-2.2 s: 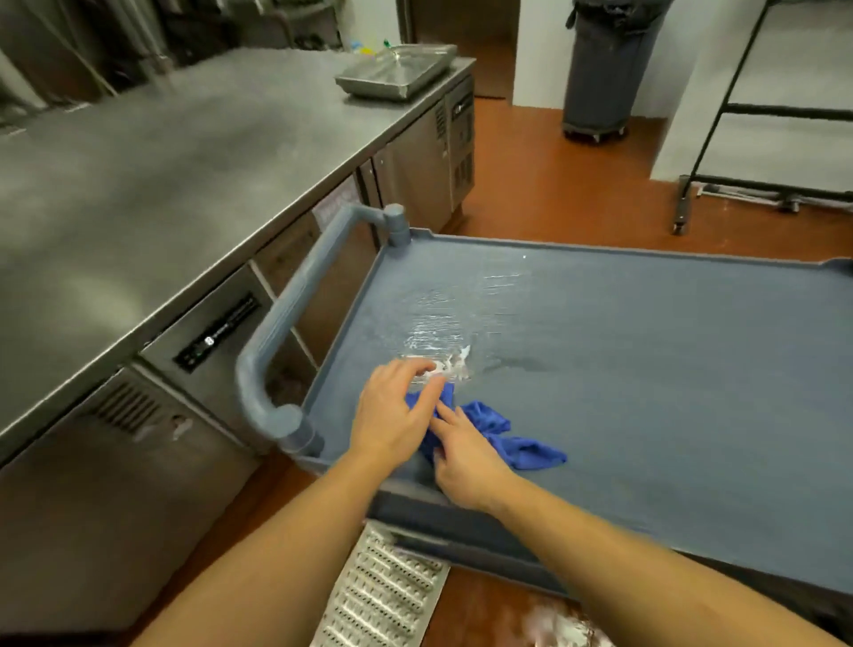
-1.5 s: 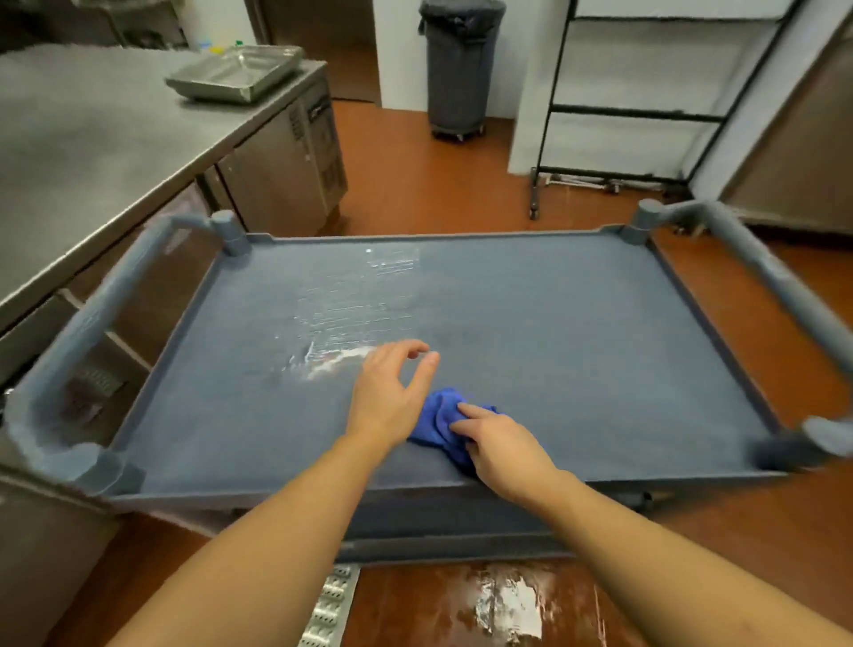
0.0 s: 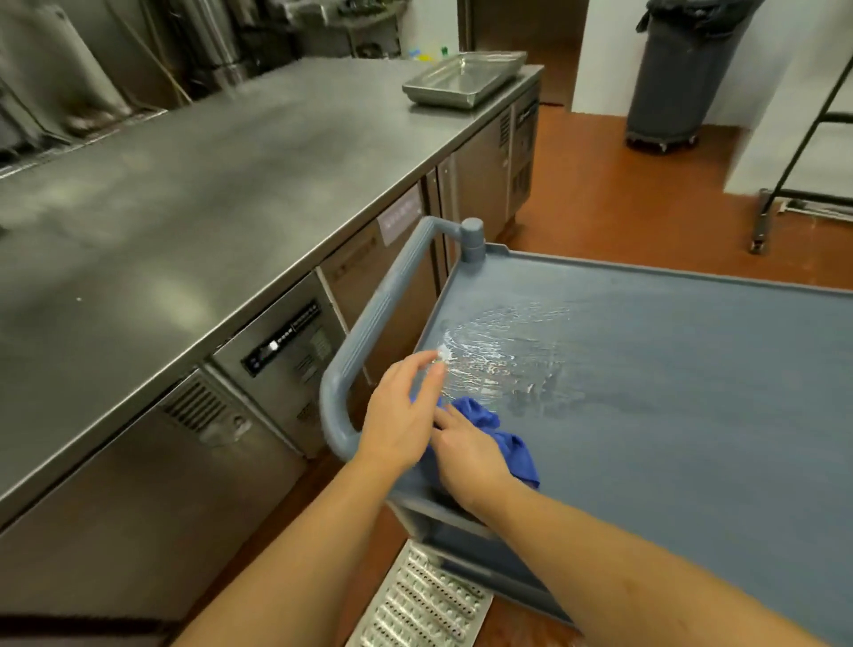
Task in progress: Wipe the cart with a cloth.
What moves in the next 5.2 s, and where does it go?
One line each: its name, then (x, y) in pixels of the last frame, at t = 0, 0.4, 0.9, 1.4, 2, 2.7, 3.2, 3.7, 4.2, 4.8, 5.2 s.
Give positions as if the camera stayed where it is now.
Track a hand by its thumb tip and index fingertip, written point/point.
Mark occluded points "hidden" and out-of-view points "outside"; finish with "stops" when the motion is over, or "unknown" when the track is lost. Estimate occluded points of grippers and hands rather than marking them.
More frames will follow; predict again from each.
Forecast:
blue cleaning cloth: (496, 438) (529, 384) (829, 420) outside (634, 350) (521, 334) outside outside (625, 315) (485, 290) (704, 288)
left hand: (436, 367)/(439, 353) (523, 378)/(514, 359) (823, 410)/(790, 388) outside/(850, 396) (515, 327)/(512, 318) (513, 317)/(517, 312) (810, 366)/(795, 353) (847, 358)/(827, 344) (563, 309)/(555, 300) (484, 296)/(481, 287) (640, 306)/(632, 298)
right hand: (435, 443)/(416, 423) (550, 406)/(533, 401) outside/(844, 437) outside (596, 363)/(587, 350) (533, 356)/(522, 355) outside outside (595, 335)/(588, 293) (510, 305)/(502, 305) (744, 316)/(727, 314)

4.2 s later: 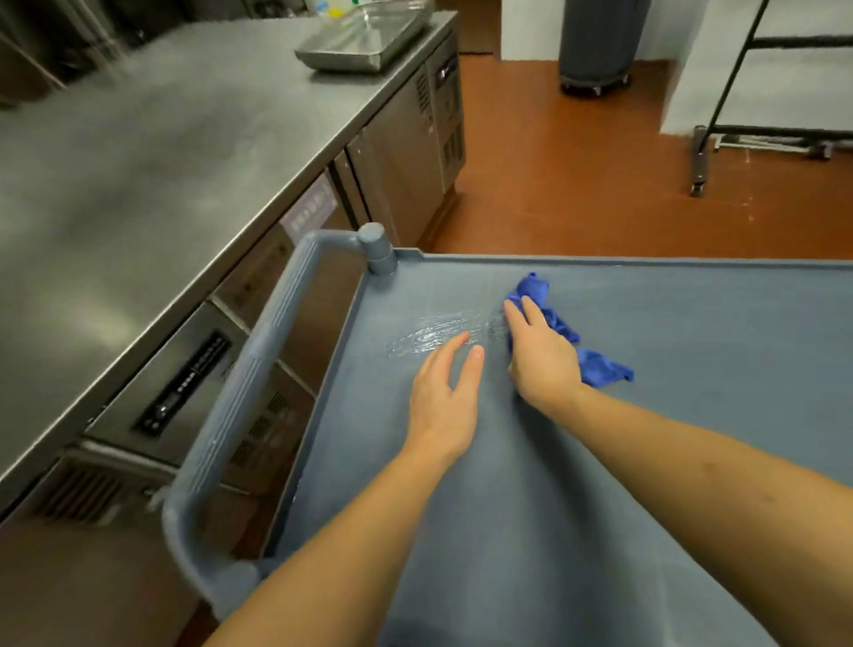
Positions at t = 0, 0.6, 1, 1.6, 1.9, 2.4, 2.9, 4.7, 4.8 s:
blue cleaning cloth: (560, 328) (397, 314) (646, 281) outside (833, 333) (450, 297) (424, 457) (413, 569) (467, 568)
left hand: (477, 348)/(471, 331) (381, 340)/(381, 323) (572, 330)/(563, 314) (810, 365)/(792, 345) (672, 360)/(661, 339) (384, 394)/(385, 361) (383, 392)/(378, 366) (305, 560)/(313, 504) (379, 555)/(382, 500)
right hand: (529, 355)/(516, 305) (428, 330)/(420, 328) (692, 312)/(673, 309) outside (803, 362)/(781, 335) (435, 321)/(422, 300) (365, 500)/(364, 495) (341, 603)/(337, 593) (429, 620)/(401, 608)

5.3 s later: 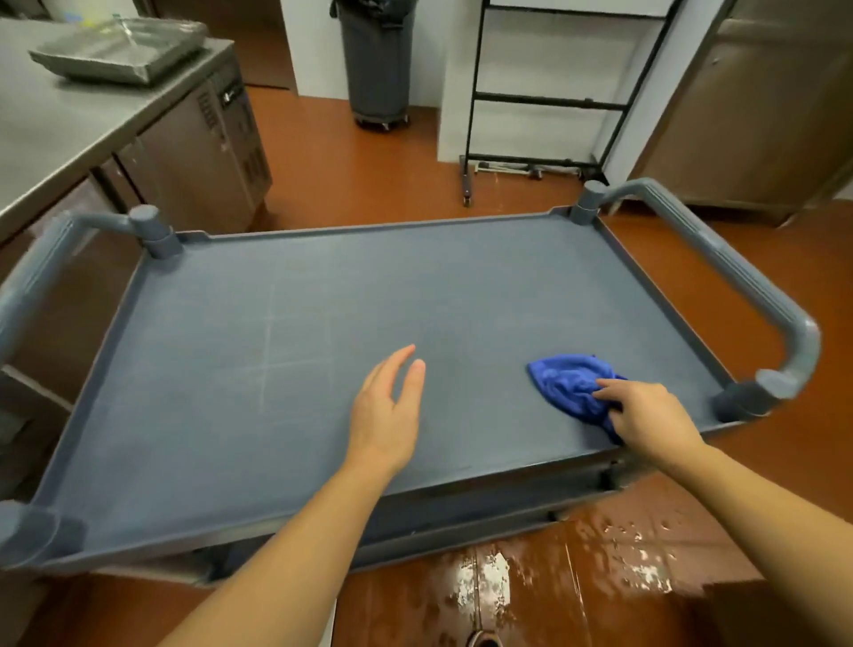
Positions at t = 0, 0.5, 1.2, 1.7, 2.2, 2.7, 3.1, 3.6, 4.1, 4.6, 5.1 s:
blue cleaning cloth: (576, 384) (608, 352) (172, 362) (272, 398) (538, 358) (576, 374) (274, 482) (64, 604) (24, 484) (61, 446) (131, 361)
left hand: (416, 364)/(413, 347) (433, 341)/(429, 327) (35, 363)/(46, 344) (207, 322)/(211, 309) (471, 365)/(465, 351) (429, 417)/(424, 395) (151, 563)/(173, 519) outside outside outside outside
right hand: (617, 420)/(596, 413) (624, 382)/(600, 370) (134, 402)/(122, 408) (293, 427)/(264, 432) (567, 382)/(539, 371) (585, 407)/(560, 392) (304, 517)/(262, 516) (125, 581)/(84, 567) (44, 454)/(26, 421) (97, 481)/(88, 487) (153, 373)/(148, 382)

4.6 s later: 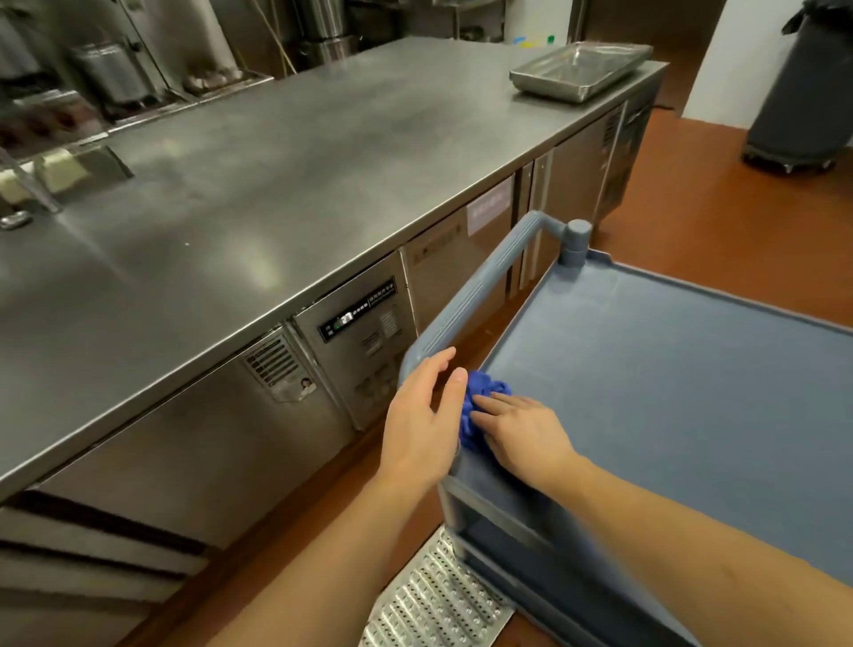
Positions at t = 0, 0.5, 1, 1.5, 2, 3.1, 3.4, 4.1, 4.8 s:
blue cleaning cloth: (480, 398) (536, 354) (519, 520) outside outside (648, 608) (656, 598) outside hidden
left hand: (455, 368)/(456, 344) (485, 368)/(483, 347) (451, 501)/(469, 461) outside/(490, 643) outside (590, 596)/(596, 568) (649, 609)/(653, 579) outside/(727, 640) (513, 533)/(519, 511)
right hand: (489, 439)/(481, 439) (548, 373)/(537, 376) (553, 499)/(536, 503) outside outside (586, 558)/(578, 547) (664, 602)/(652, 601) outside (500, 535)/(501, 515)

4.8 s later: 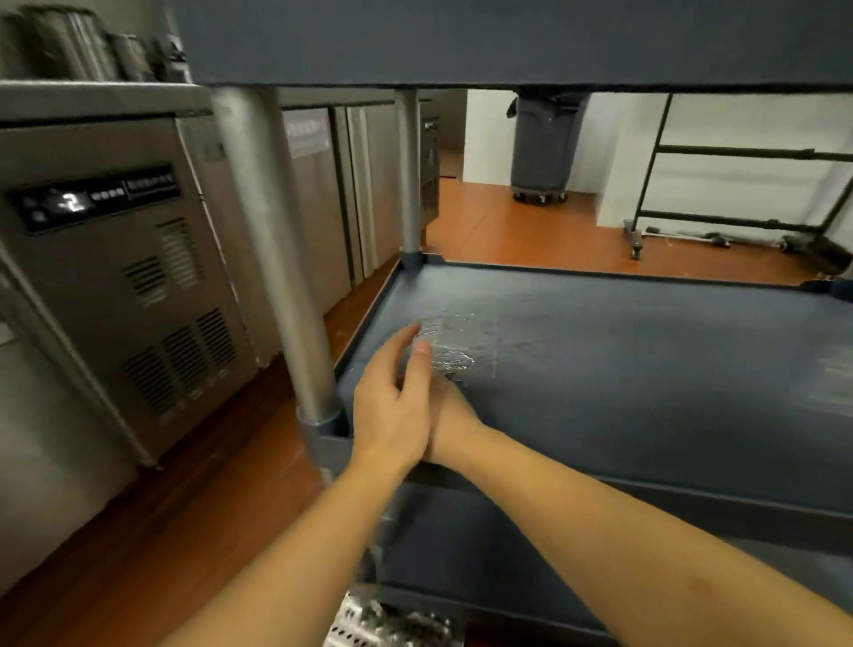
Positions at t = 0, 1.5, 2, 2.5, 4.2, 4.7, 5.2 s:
blue cleaning cloth: hidden outside (536, 363) (449, 360) (571, 310) (546, 303) (525, 297)
left hand: (422, 337)/(422, 319) (735, 358)/(733, 346) (467, 309)/(467, 296) (388, 298)/(394, 288) (480, 278)/(472, 276) (393, 282)/(400, 285) (481, 275)/(470, 276)
right hand: (406, 418)/(400, 394) (844, 379)/(833, 386) (470, 353)/(467, 351) (383, 344)/(381, 337) (524, 314)/(529, 311) unknown

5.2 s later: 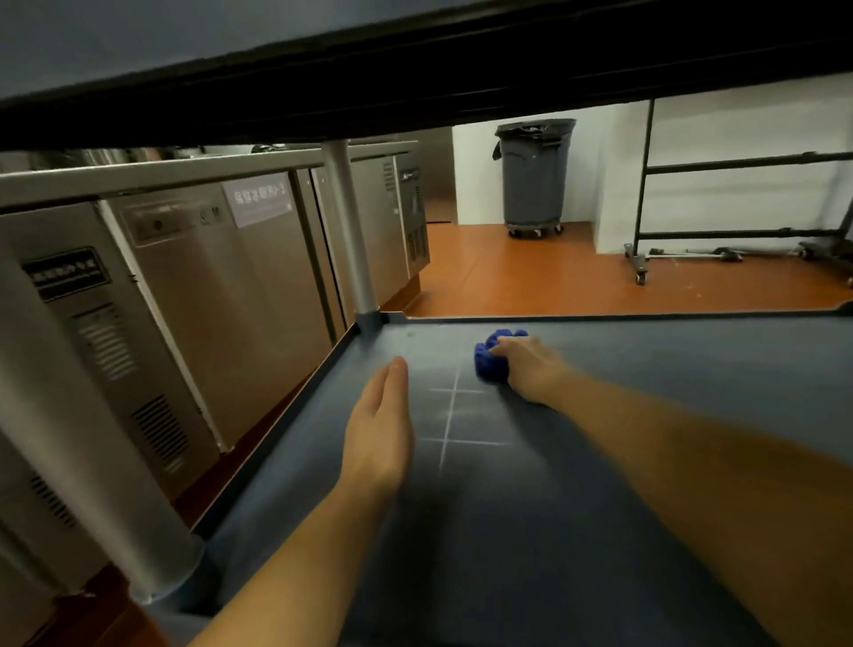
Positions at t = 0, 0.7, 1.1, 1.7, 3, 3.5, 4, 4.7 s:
blue cleaning cloth: (494, 355) outside (474, 380) hidden outside (473, 465) (730, 522) outside
left hand: (400, 352)/(399, 348) (546, 325)/(537, 320) (383, 341)/(387, 329) (443, 348)/(444, 331) (735, 429)/(714, 404) (373, 435)/(393, 401) (233, 463)/(263, 409) outside/(835, 449)
right hand: (506, 372)/(488, 364) outside (447, 438)/(460, 410) (465, 444)/(453, 432) outside (400, 443)/(406, 431) (278, 572)/(259, 559) outside

